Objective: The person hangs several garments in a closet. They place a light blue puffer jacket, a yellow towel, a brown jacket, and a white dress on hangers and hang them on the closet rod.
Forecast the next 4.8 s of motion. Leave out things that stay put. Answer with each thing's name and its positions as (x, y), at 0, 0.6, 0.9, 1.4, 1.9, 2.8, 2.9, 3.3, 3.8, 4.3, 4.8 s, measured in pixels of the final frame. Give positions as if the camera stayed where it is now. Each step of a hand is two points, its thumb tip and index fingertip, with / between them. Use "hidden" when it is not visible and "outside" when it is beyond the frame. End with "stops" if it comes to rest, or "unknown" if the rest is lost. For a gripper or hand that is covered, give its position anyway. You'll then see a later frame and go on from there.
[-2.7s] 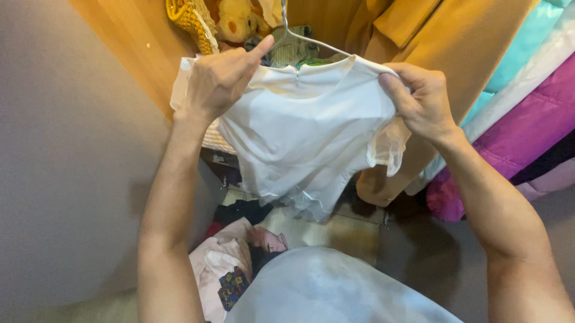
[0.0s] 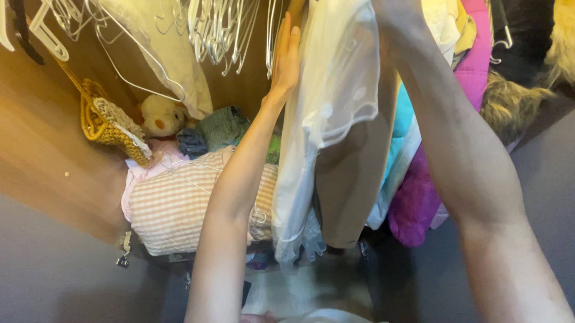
white dress on a wire hanger: (323, 103) (352, 107) (346, 102) (332, 96) (315, 127) (337, 120) (331, 117) (307, 102) (309, 97) (309, 115) (309, 115)
left hand: (294, 30)/(287, 14) (291, 12)/(293, 4) (285, 22)/(291, 18) (281, 70)/(293, 71) (286, 159)/(286, 154) (318, 170)/(314, 161) (302, 157)/(299, 157) (268, 117)/(267, 119) (277, 129)/(275, 130) (269, 150)/(267, 150) (240, 215)/(239, 213)
right hand: outside (417, 8)/(407, 9) outside outside (352, 58)/(360, 48) (326, 183)/(330, 157) (318, 180)/(321, 155) (286, 190)/(285, 173) (300, 173)/(304, 162) (269, 191)/(276, 177) (260, 214)/(264, 202)

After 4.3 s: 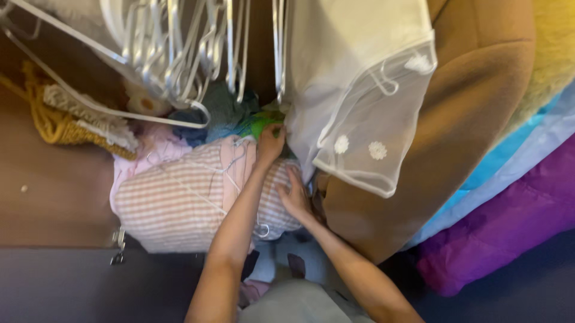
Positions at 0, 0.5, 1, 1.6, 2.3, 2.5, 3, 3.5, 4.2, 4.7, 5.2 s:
left hand: (285, 130)/(282, 127) (240, 234)/(239, 228) outside outside outside outside outside outside outside outside unknown
right hand: (280, 185)/(289, 166) (266, 222)/(271, 205) (216, 312)/(214, 299) outside outside outside outside outside outside outside unknown

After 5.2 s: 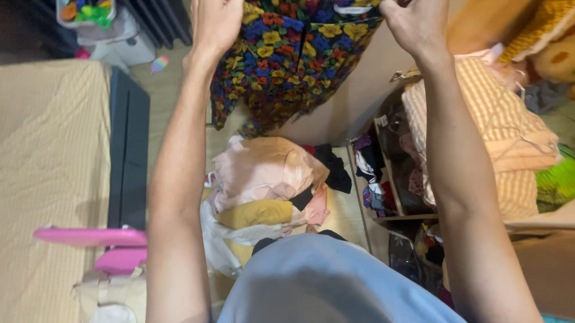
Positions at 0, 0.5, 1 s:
dark floral-print garment: (302, 101) (366, 92) (483, 129)

